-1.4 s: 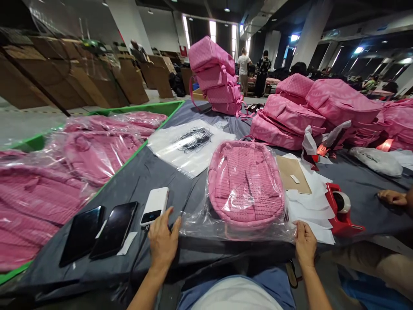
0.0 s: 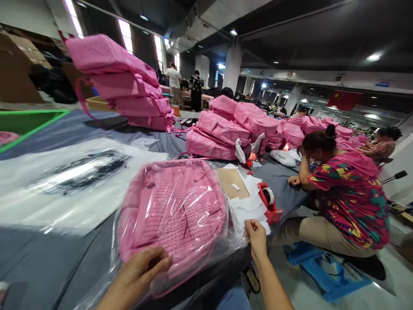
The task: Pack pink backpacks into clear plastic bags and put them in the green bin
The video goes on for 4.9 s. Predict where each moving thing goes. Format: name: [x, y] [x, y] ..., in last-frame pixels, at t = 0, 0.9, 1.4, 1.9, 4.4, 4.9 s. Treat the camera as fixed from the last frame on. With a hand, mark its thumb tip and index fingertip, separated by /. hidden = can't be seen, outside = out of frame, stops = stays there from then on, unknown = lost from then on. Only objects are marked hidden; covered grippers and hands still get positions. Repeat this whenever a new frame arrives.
pink backpack in clear plastic bag: [174, 217] [174, 216] [173, 216] [175, 213] [169, 208] [169, 208]
left hand: [176, 258]/[159, 274] [173, 254]/[160, 270] [173, 255]/[161, 270] [170, 254]/[164, 266] unknown
right hand: [245, 218]/[245, 225] [274, 202]/[277, 208] [277, 217]/[279, 227] [201, 253]/[212, 249] [282, 207]/[280, 208] [275, 205]/[276, 209]

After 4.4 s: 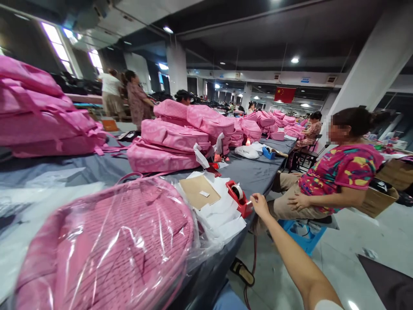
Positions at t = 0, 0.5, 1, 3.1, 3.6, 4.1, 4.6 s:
pink backpack in clear plastic bag: [113, 245] [113, 245] [121, 258] [132, 255] stops
right hand: [250, 196]/[249, 199] [245, 197]/[247, 200] [251, 200]/[254, 206] outside outside [221, 267]/[217, 270] outside

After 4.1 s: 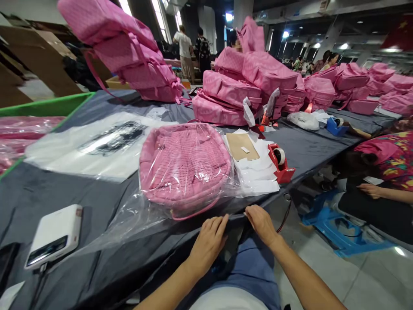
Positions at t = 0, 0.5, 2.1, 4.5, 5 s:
left hand: [222, 233]/[229, 219] [201, 251]/[197, 236] [182, 208]/[184, 211] [253, 244]/[252, 232] [241, 266]/[252, 251]
right hand: [246, 213]/[242, 213] [214, 238]/[218, 232] [222, 190]/[221, 190] [290, 214]/[293, 211] [291, 209]/[295, 207]

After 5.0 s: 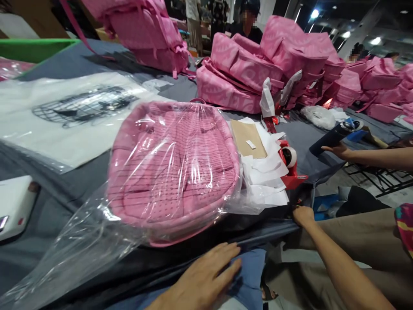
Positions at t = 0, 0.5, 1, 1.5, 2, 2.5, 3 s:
left hand: [227, 277]/[243, 262] [150, 295]/[158, 289] outside outside outside outside outside
right hand: [288, 212]/[292, 210] [268, 221]/[262, 224] [183, 246]/[166, 236] outside outside outside outside

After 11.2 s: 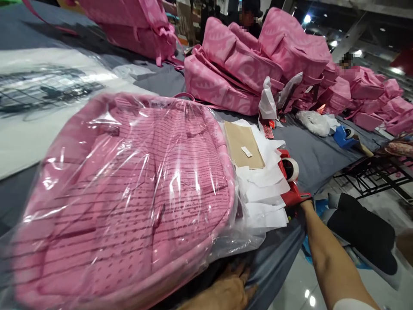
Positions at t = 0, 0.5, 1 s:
left hand: [243, 306]/[254, 288] [244, 286]/[247, 269] [241, 303]/[253, 288]

